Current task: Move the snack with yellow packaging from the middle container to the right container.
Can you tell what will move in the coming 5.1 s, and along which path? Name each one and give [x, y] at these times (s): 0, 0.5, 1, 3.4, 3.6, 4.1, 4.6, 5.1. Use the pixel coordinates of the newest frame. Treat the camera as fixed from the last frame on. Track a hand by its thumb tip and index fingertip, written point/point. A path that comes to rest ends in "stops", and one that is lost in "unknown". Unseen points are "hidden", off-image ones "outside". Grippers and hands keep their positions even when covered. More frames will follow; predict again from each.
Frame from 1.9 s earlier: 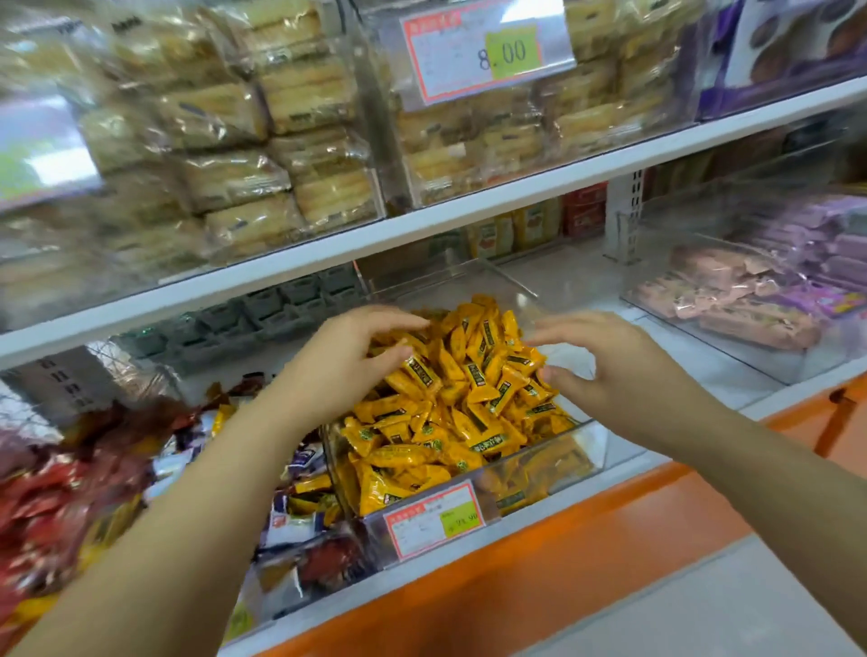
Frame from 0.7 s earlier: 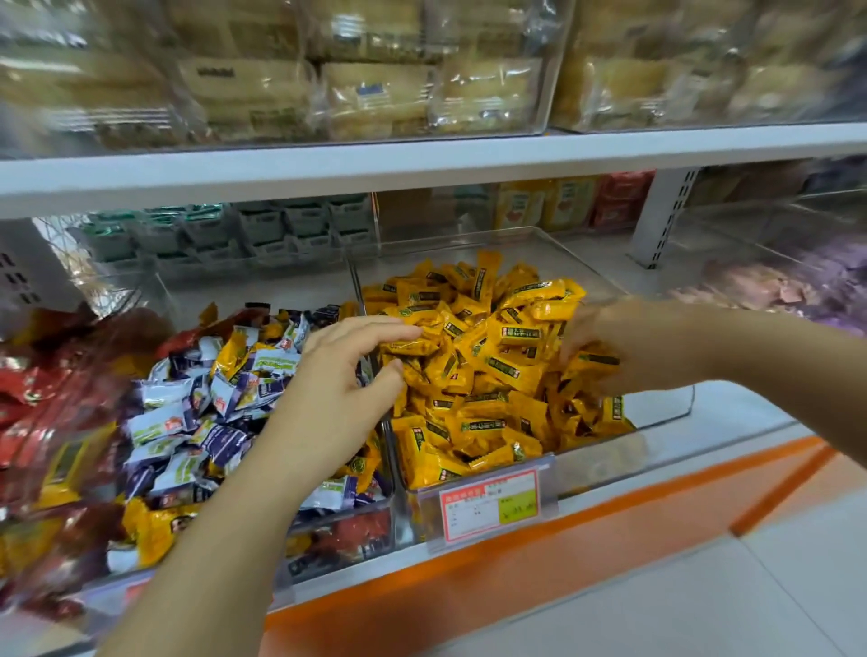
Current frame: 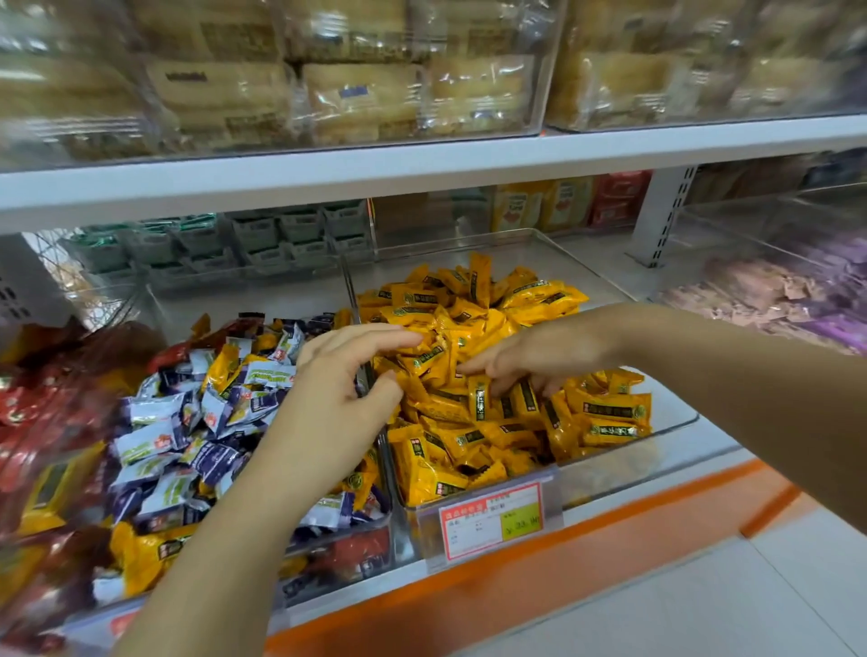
right hand: [487, 370]/[503, 369] [492, 311]/[475, 307] [480, 353]/[472, 334] [411, 449]/[380, 407] [421, 427]/[381, 358] [470, 418]/[450, 398] [417, 436]/[378, 401] [465, 399]/[446, 390]

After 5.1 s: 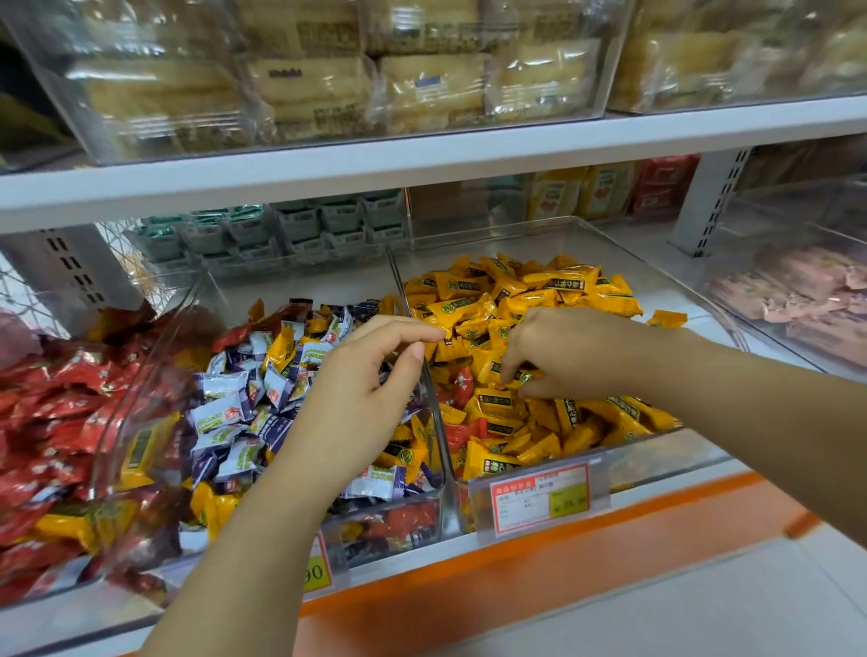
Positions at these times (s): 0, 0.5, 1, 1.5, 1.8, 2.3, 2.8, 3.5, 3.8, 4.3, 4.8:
shiny red wrapped candy: [463, 386] [463, 386] [453, 390] [437, 341] [147, 383] hidden hidden hidden hidden hidden hidden
red wrapped candy: [465, 433] [465, 433] [465, 433] hidden hidden hidden hidden [472, 373] [446, 390] [399, 383] [402, 386]
left hand: [421, 342]/[456, 333] [423, 341]/[456, 334] [425, 342]/[457, 329] [305, 302]/[337, 285] outside outside [438, 388]/[467, 373] [463, 391]/[480, 354] [469, 376]/[469, 336] [409, 365]/[411, 343] [408, 369]/[412, 348]
right hand: [508, 384]/[488, 375] [518, 362]/[499, 361] [451, 403]/[428, 387] [413, 352]/[399, 336] [124, 392]/[113, 347] [182, 379]/[138, 370] [486, 400]/[458, 395] [473, 360]/[472, 369] [455, 374]/[450, 378] [490, 443]/[467, 428] [512, 397]/[476, 368]

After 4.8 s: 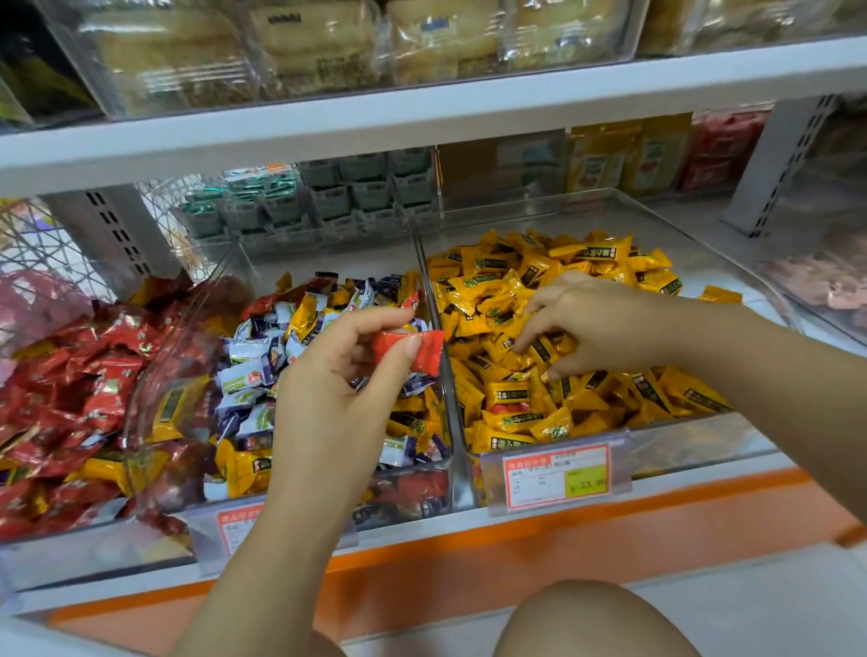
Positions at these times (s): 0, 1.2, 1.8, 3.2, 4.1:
red wrapped candy: [409, 351] [409, 353] [457, 386] [391, 372] hidden
red wrapped candy: [509, 409] [509, 415] [472, 352] [402, 332] hidden
left hand: [418, 336]/[422, 315] [421, 340]/[426, 318] [494, 372]/[473, 298] [418, 351]/[412, 321] [11, 414]/[13, 353]
right hand: [533, 375]/[497, 344] [499, 428]/[496, 420] [472, 335]/[471, 333] [471, 346]/[475, 327] [95, 348]/[62, 314]

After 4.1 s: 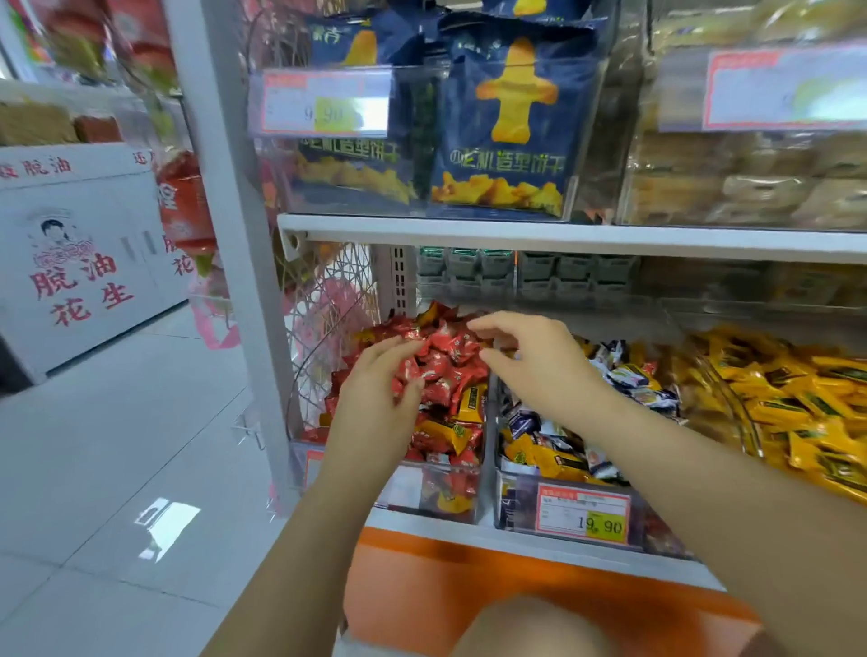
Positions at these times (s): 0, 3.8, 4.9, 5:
left hand: [422, 374]/[427, 336] [785, 393]/[816, 387] [804, 448]/[813, 466] [839, 478]/[854, 492]
right hand: [479, 345]/[460, 319] outside/[846, 404] outside/[839, 473] outside/[856, 465]

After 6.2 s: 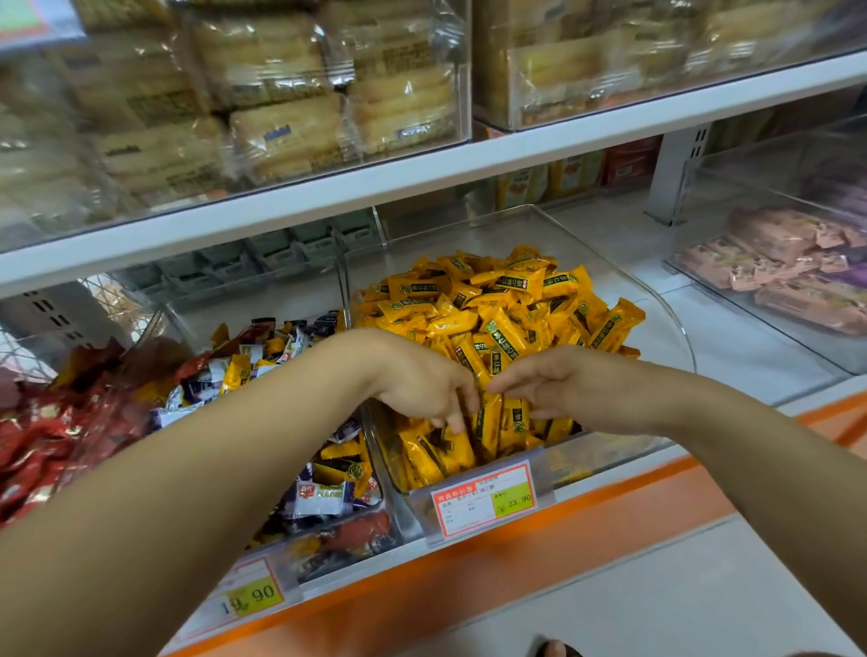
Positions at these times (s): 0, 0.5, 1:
left hand: [450, 413]/[476, 402] [453, 370]/[482, 362] [546, 447]/[573, 429]
right hand: [505, 388]/[475, 394] [526, 338]/[486, 317] [613, 413]/[582, 390]

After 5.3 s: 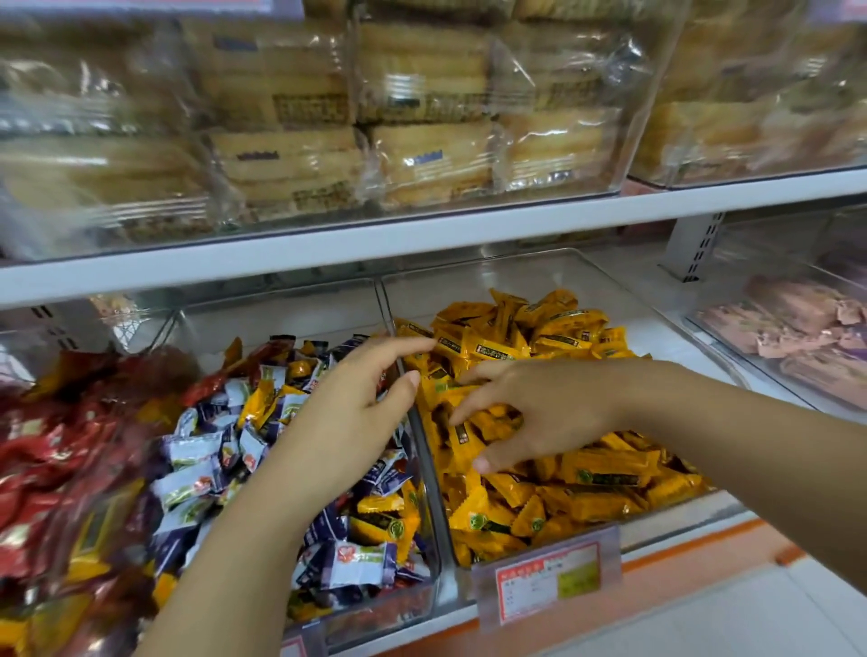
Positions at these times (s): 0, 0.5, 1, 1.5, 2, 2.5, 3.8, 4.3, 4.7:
right hand: [470, 458]/[439, 413] [499, 420]/[490, 424] [443, 425]/[423, 399] [515, 425]/[498, 428] [433, 348]/[416, 339] [463, 427]/[451, 431] [483, 344]/[474, 354] [500, 368]/[491, 389] [444, 393]/[467, 409]

